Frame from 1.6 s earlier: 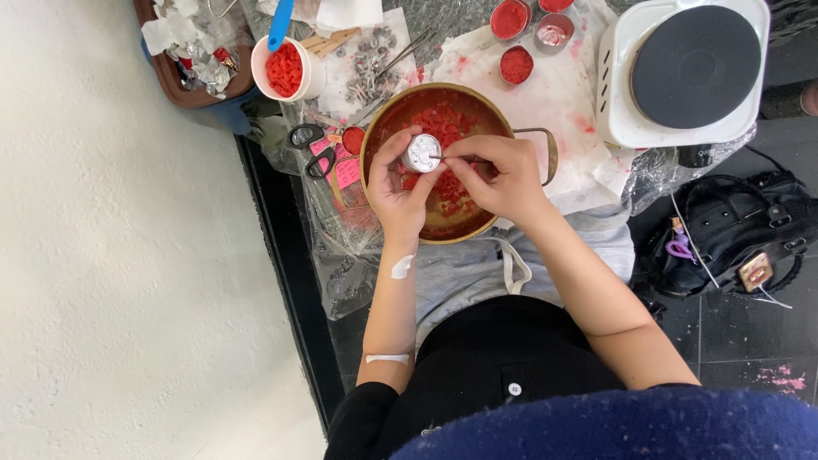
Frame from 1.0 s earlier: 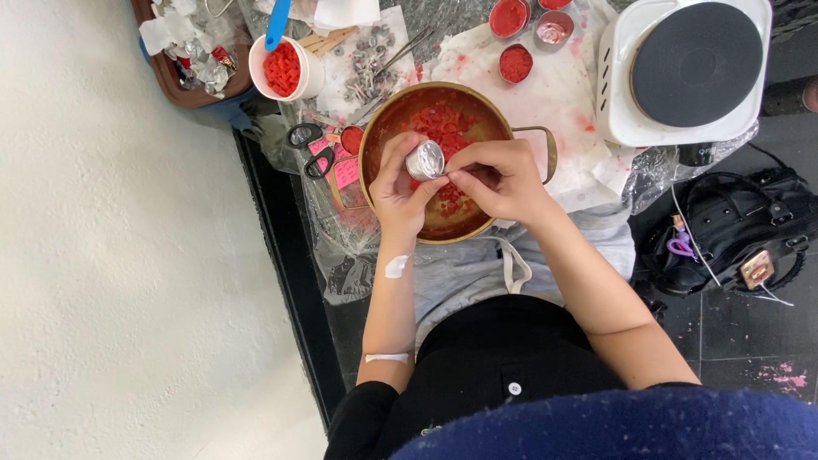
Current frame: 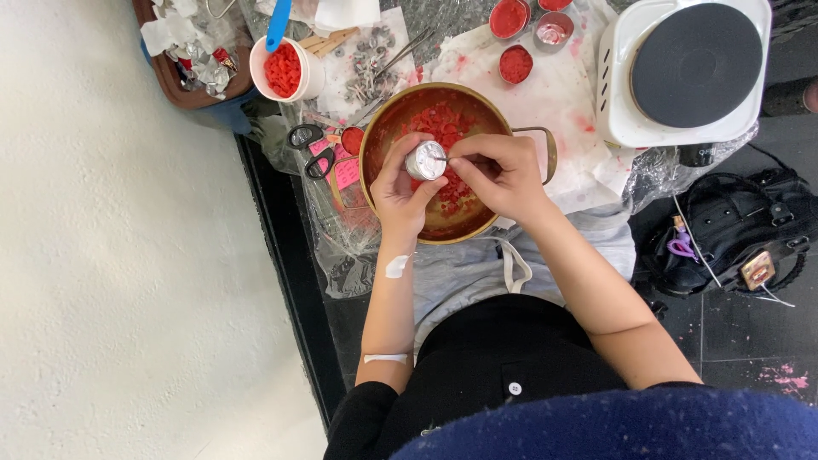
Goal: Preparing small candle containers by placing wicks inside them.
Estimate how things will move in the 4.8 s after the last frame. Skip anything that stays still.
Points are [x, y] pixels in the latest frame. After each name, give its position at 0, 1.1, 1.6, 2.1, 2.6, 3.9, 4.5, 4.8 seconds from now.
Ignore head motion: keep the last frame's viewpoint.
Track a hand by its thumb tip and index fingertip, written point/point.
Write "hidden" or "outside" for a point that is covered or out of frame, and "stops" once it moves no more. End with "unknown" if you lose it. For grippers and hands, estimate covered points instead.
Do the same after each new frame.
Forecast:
thin metal pick tool: [444, 158] hidden [445, 163] [474, 151] [478, 144] [471, 144] stops
tealight tin with red wax: [427, 160] [404, 159] [416, 125] [459, 21] outside stops
tealight tin with red wax: [509, 17] [509, 17] [509, 17] [509, 17] [526, 11] outside stops
tealight tin with red wax: [515, 64] [515, 64] [515, 64] [515, 64] hidden [500, 25] hidden hidden
left hand: [448, 181]/[418, 137] [416, 171]/[401, 136] [426, 134]/[405, 99] [463, 47]/outside [538, 74]/[541, 19] [513, 43]/outside outside outside
right hand: [458, 161]/[457, 157] [444, 176]/[474, 184] [463, 175]/[462, 172] [471, 164]/[484, 155] [473, 158]/[482, 151] stops

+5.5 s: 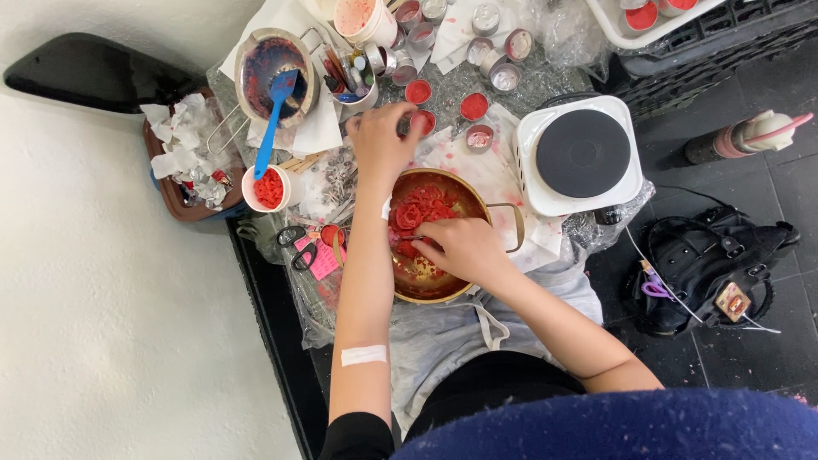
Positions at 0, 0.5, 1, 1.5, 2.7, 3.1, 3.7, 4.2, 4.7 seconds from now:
thin metal pick tool: [409, 236] [415, 229] [421, 221] [427, 214] [427, 216] [429, 219] [425, 229] [424, 234] [417, 224]
tealight tin with red wax: [423, 121] [417, 167] [409, 211] [409, 215] [411, 223] [413, 225] [408, 222] [401, 217] [397, 210]
left hand: [421, 118]/[413, 109] [432, 177]/[412, 148] [416, 226]/[405, 189] [412, 229]/[408, 193] [412, 238]/[415, 203] [414, 241]/[418, 206] [412, 237]/[411, 202] [419, 228]/[395, 198] [406, 220]/[388, 195]
right hand: [415, 245]/[423, 238] [425, 232]/[422, 222] [441, 214]/[436, 199] [433, 218]/[432, 207] [436, 217]/[434, 215] [438, 221]/[434, 221] [434, 230]/[433, 230] [417, 237]/[446, 239] [430, 226]/[424, 218]

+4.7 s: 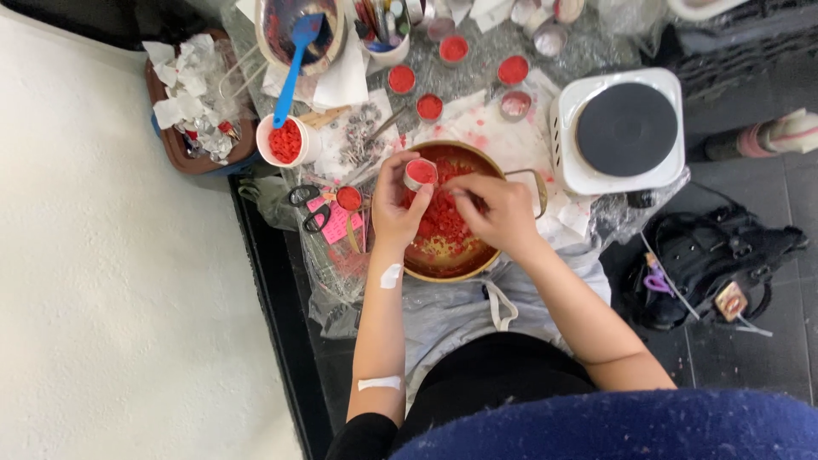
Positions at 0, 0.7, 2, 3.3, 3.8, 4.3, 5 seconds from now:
tealight tin with red wax: [454, 49] [454, 49] [454, 49] [454, 49] [454, 49] [454, 49] [476, 46]
tealight tin with red wax: [421, 174] [448, 96] hidden [458, 79] stops
tealight tin with pink wax residue: [515, 105] [515, 105] outside stops
empty aluminium tealight tin: hidden hidden hidden [454, 18] [464, 6] outside outside
left hand: [431, 186]/[414, 157] [457, 116]/[451, 79] [475, 16]/outside [439, 10]/outside [456, 0]/outside outside [471, 70]/[465, 59]
right hand: [458, 194]/[453, 185] [441, 217]/[450, 210] [447, 215]/[451, 211] [451, 216]/[452, 208] [450, 215]/[450, 201] [450, 214]/[452, 202] [456, 214]/[457, 206]

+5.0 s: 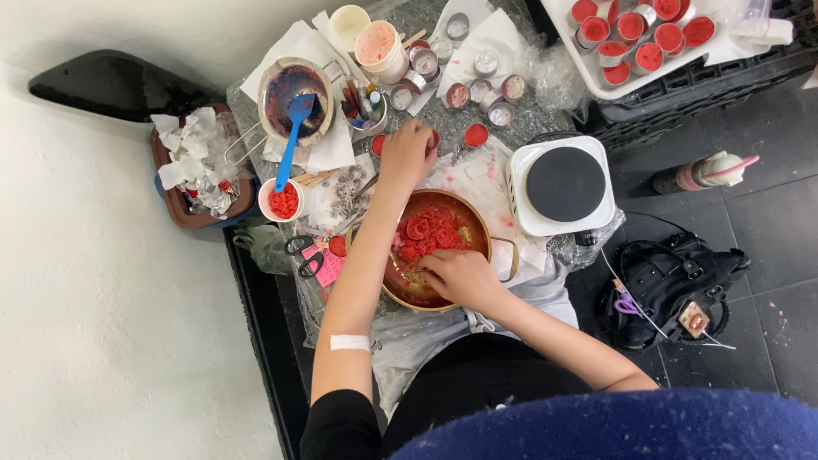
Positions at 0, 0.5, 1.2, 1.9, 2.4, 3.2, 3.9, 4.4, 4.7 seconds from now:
thin metal pick tool: hidden hidden [420, 259] [425, 254] [407, 244] [381, 287] hidden hidden hidden
tealight tin with red wax: [432, 137] [381, 159] stops
tealight tin with red wax: [424, 161] [426, 161] [388, 182] stops
tealight tin with red wax: [337, 244] [337, 244] [330, 255] [409, 158] [405, 162] [394, 182] [401, 251] [409, 245] [413, 248]
left hand: [432, 153]/[427, 144] [425, 177]/[417, 150] [337, 270]/[338, 239] [411, 173]/[405, 140] [406, 253]/[403, 236] [362, 267]/[366, 263] [403, 254]/[397, 236] [408, 257]/[401, 244] [413, 260]/[406, 249]
right hand: [424, 275]/[425, 268] [425, 266]/[425, 259] [425, 265]/[421, 255] [434, 260]/[432, 252] [422, 253]/[410, 239] [409, 188]/[383, 165] [421, 243]/[412, 238] [401, 272]/[403, 247] [404, 268]/[400, 249]

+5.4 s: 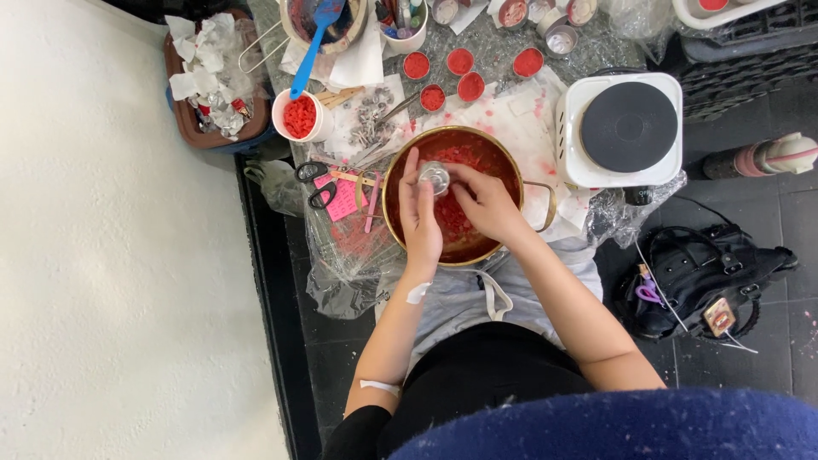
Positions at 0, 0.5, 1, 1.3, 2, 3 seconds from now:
tealight tin with red wax: [433, 178] [430, 186] [437, 187] [428, 193] stops
left hand: [428, 184]/[431, 166] [427, 190]/[427, 168] [433, 195]/[434, 174] [429, 198]/[428, 180] [441, 201]/[430, 195] [442, 207]/[438, 191]
right hand: [455, 188]/[443, 165] [458, 195]/[453, 184] [465, 191]/[460, 183] [468, 189]/[456, 176] [458, 197]/[454, 189] [460, 204]/[458, 197]

